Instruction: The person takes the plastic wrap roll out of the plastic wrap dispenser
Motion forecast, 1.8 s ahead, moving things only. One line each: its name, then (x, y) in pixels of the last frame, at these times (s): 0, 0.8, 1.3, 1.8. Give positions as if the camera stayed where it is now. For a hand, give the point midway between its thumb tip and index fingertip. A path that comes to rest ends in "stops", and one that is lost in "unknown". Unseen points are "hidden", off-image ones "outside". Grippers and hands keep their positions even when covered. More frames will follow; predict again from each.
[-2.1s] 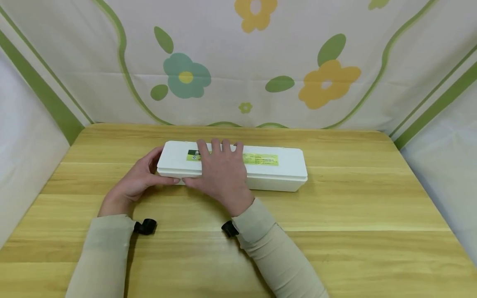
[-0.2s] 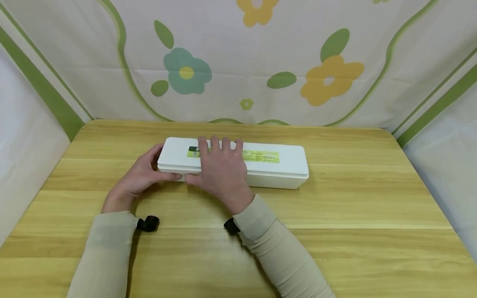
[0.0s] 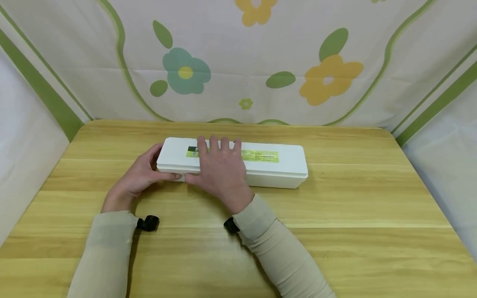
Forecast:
right hand: (194, 159) (194, 156) (194, 157) (207, 158)

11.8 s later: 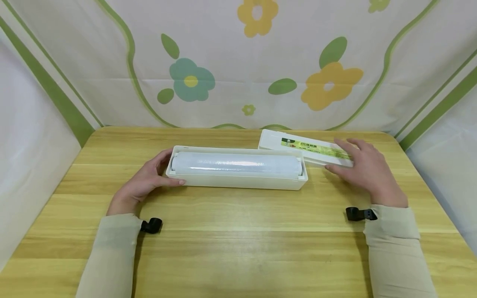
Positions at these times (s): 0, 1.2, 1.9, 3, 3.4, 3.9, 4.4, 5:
right hand: (333, 154) (300, 149) (257, 164) (249, 167) stops

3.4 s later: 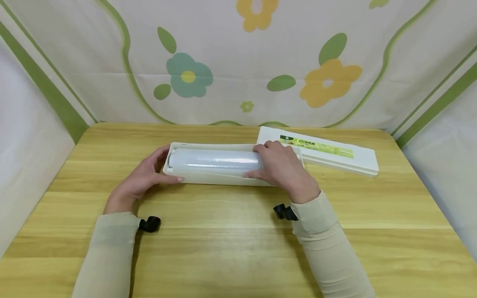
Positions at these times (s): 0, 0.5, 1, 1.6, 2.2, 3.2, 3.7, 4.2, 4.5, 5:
plastic wrap roll: (236, 161) (235, 161) (234, 161) (233, 161) (234, 161) (235, 161) (236, 160) (236, 158) (234, 154) (241, 152)
right hand: (250, 165) (248, 165) (248, 166) (248, 165) (242, 164) (244, 163) (246, 164) (248, 162) (249, 158) (257, 156)

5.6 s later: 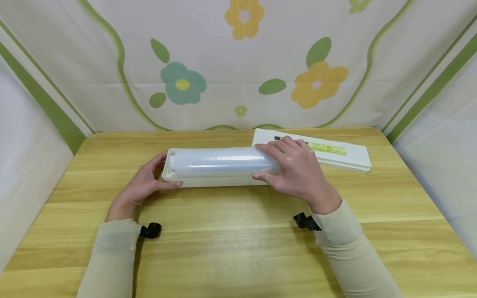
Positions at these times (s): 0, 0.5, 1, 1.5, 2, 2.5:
plastic wrap roll: (241, 161) (242, 161) (242, 161) (245, 162) (258, 170) (271, 183)
right hand: (255, 163) (253, 166) (251, 166) (256, 168) (272, 174) (286, 185)

